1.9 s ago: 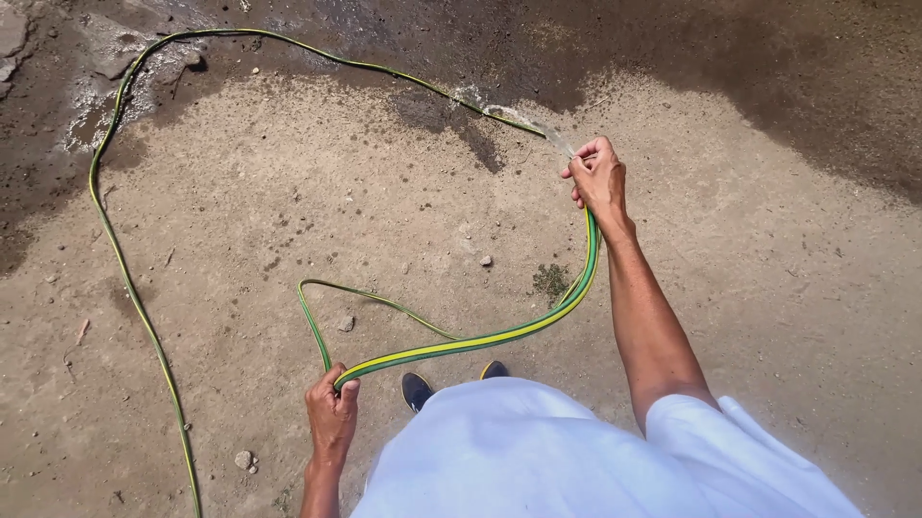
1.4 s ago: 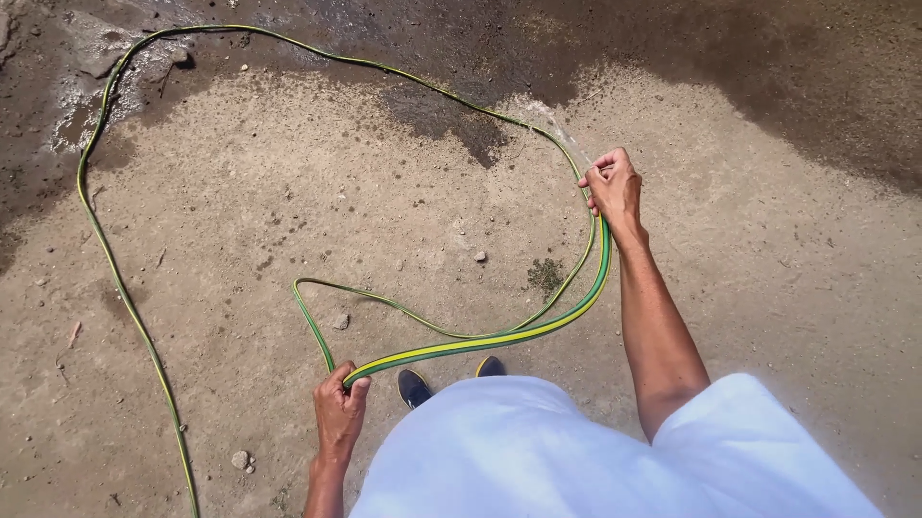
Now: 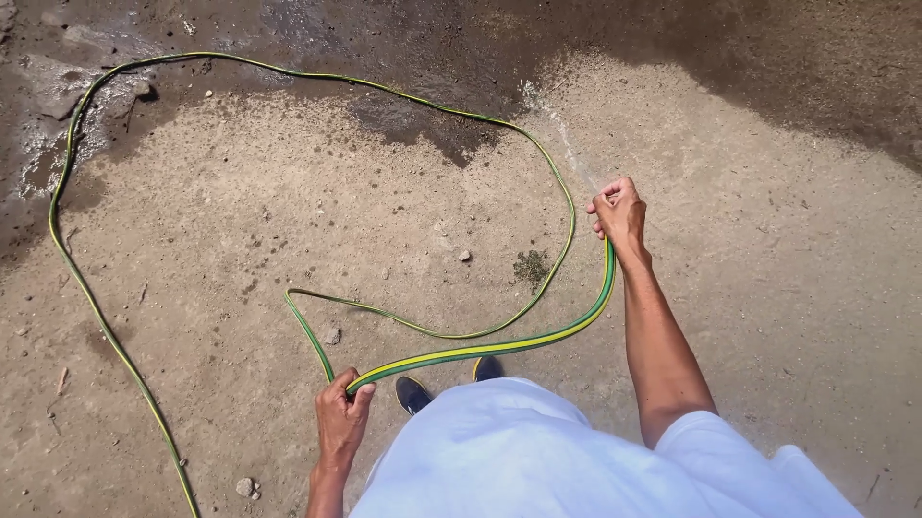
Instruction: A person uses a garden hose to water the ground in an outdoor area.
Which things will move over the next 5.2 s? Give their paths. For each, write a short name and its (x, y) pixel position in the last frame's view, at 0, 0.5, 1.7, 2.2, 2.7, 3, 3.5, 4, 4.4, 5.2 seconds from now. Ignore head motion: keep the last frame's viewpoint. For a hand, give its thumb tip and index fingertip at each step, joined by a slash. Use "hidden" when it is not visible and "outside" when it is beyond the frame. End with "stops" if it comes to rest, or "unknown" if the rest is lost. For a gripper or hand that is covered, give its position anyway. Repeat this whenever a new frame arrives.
green and yellow garden hose: (497, 348) (499, 347) (499, 332) (495, 321) (506, 327) (493, 346) (476, 378) (556, 385) (607, 446) outside
left hand: (370, 383)/(353, 400) (367, 380)/(352, 394) (367, 367)/(359, 377) (360, 363)/(347, 378) (364, 356)/(344, 372) (351, 359)/(330, 373) (341, 380)/(320, 396) (403, 408)/(379, 424) (468, 478)/(446, 497) outside
right hand: (599, 200)/(600, 194) (606, 168)/(610, 165) (611, 121)/(611, 118) (621, 117)/(624, 112) (665, 162)/(668, 158) (643, 207)/(648, 203) (617, 260)/(622, 257) (712, 225)/(717, 222) (720, 295)/(727, 293) (854, 368)/(862, 365)

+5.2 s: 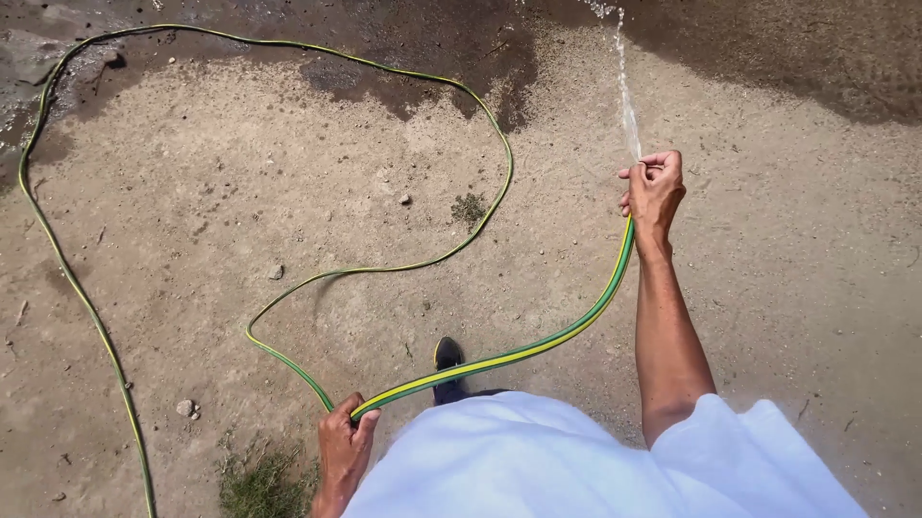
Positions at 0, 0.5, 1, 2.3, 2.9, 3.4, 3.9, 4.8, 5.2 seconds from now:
green and yellow garden hose: (516, 354) (564, 458) (604, 437) (687, 418) (670, 414) (693, 416) (687, 429) (641, 400) (665, 405)
left hand: (376, 416)/(364, 429) outside outside/(449, 508) (569, 509)/(526, 483) outside/(521, 503) (574, 503)/(531, 479) outside/(530, 491) outside/(500, 503) outside/(517, 494)
right hand: (641, 173)/(646, 168) (644, 257)/(648, 251) (649, 216)/(652, 210) (752, 229)/(752, 223) (685, 178)/(689, 175) (769, 239)/(770, 231) (728, 229)/(726, 224) (649, 162)/(650, 160) (698, 200)/(697, 191)

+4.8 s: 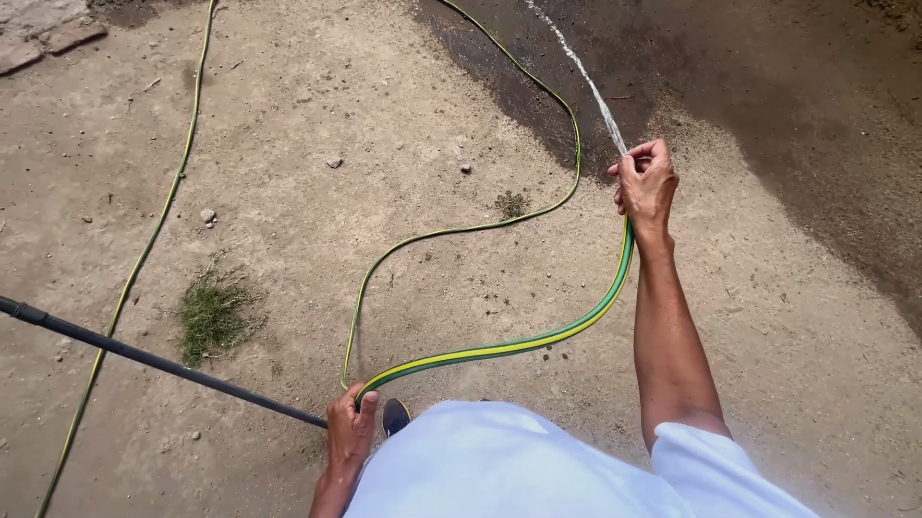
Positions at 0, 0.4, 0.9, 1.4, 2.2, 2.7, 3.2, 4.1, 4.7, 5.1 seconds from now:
green and yellow garden hose: (519, 345) (537, 369) (525, 352) (523, 334) (562, 386) (580, 416) (584, 431) (582, 480) outside outside
left hand: (372, 395)/(368, 377) (395, 399)/(386, 383) (378, 402)/(372, 384) (376, 395)/(372, 383) (417, 389)/(408, 373) (444, 382)/(431, 361) (456, 397)/(437, 379) (433, 461)/(419, 428) outside (466, 510)/(463, 500)
right hand: (635, 161)/(636, 158) (663, 222)/(666, 213) (629, 135)/(630, 133) (628, 115)/(628, 114) (708, 270)/(713, 264) (752, 342)/(758, 336) (723, 337)/(727, 334) (748, 368)/(758, 364) (847, 496)/(858, 496) (856, 514)/(868, 516)

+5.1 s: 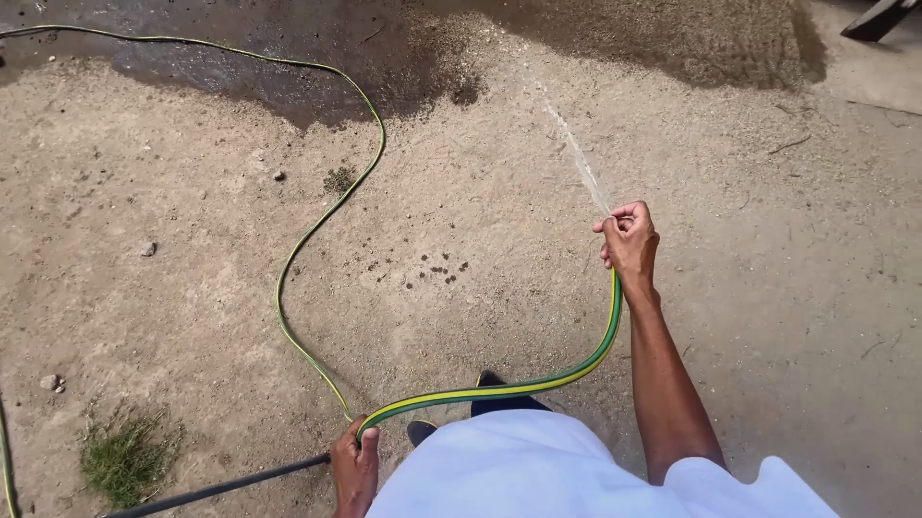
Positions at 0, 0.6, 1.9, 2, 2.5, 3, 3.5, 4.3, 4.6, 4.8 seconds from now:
green and yellow garden hose: (516, 388) (520, 399) (492, 417) (492, 413) (493, 411) (493, 403) (490, 402) (506, 385) (516, 370) (522, 367)
left hand: (370, 423)/(383, 422) (377, 432)/(374, 412) (350, 456)/(365, 439) (351, 454)/(361, 433) (352, 453)/(371, 441) (354, 450)/(369, 455) (350, 449)/(351, 427) (369, 434)/(378, 447) (379, 424)/(383, 414) (383, 421)/(388, 409)
right hand: (610, 218)/(615, 213) (616, 231)/(621, 228) (567, 236)/(571, 231) (568, 230)/(574, 227) (566, 223)/(572, 219) (573, 221)/(578, 219) (570, 229)/(574, 227) (587, 214)/(592, 211) (591, 191)/(597, 189) (596, 166)/(600, 163)

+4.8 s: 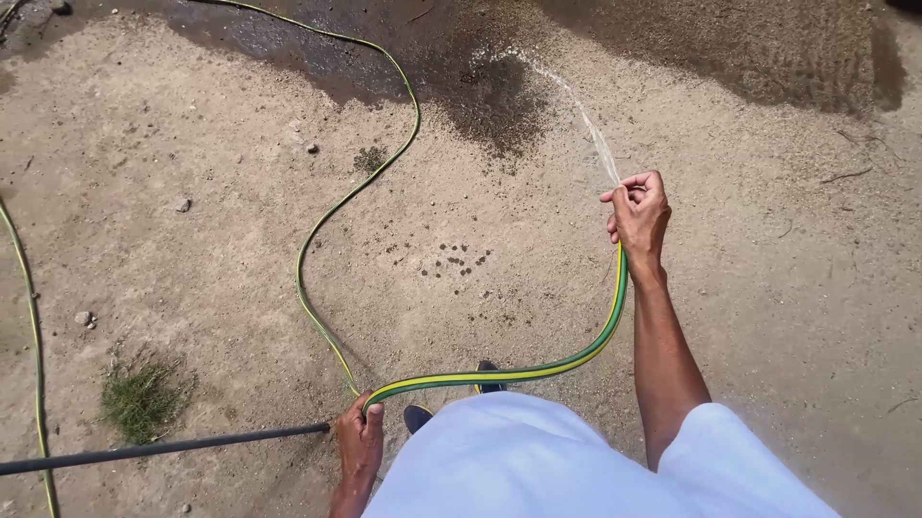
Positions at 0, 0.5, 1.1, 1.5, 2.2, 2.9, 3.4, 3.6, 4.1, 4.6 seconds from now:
green and yellow garden hose: (516, 376) (545, 360) (560, 352) (565, 344) (562, 349) (568, 350) (542, 345) (544, 341) (557, 346) (566, 349)
left hand: (373, 405)/(382, 394) (403, 395)/(408, 407) (412, 388)/(421, 398) (420, 383)/(427, 386) (415, 381)/(426, 384) (420, 381)/(420, 397) (397, 387)/(411, 384) (397, 385)/(406, 378) (415, 381)/(416, 396) (422, 378)/(428, 383)
right hand: (622, 184)/(626, 182) (671, 183)/(678, 181) (681, 154)/(686, 151) (706, 169)/(712, 166) (689, 170)/(692, 167) (704, 183)/(709, 177) (656, 145)/(661, 144) (664, 152)/(670, 151) (688, 190)/(694, 186) (703, 196)/(709, 189)

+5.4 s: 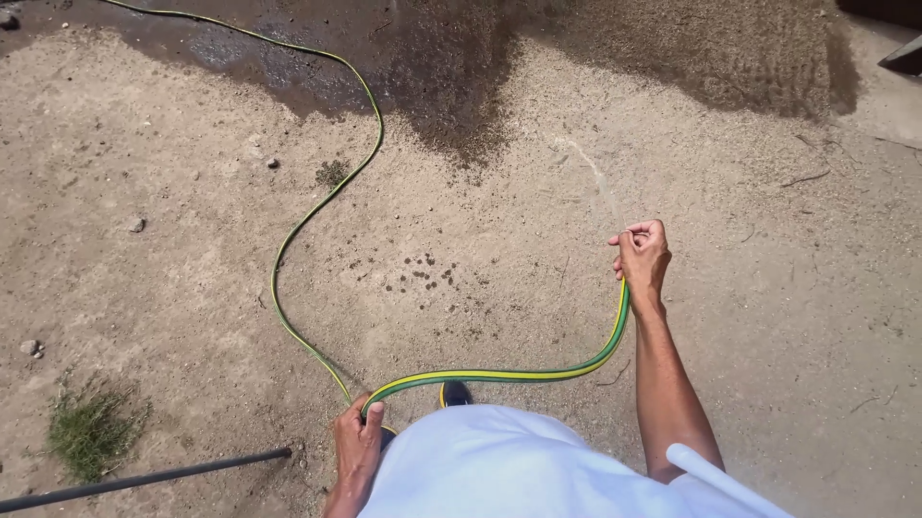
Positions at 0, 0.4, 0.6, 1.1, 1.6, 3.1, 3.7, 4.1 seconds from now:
green and yellow garden hose: (516, 376) (533, 369) (521, 377) (503, 384) (498, 388) (452, 386) (503, 397) (521, 403)
left hand: (377, 407)/(381, 421) (388, 406)/(396, 413) (378, 404)/(388, 400) (355, 408)/(356, 390) (349, 419)/(365, 409) (316, 443)/(332, 457) (361, 411)/(371, 421) (383, 396)/(381, 415)
right hand: (629, 230)/(635, 225) (653, 214)/(658, 207) (629, 241)/(633, 235) (626, 235)/(631, 230) (618, 231)/(622, 226) (520, 210)/(524, 205) (621, 271)/(627, 267) (660, 296)/(667, 295)

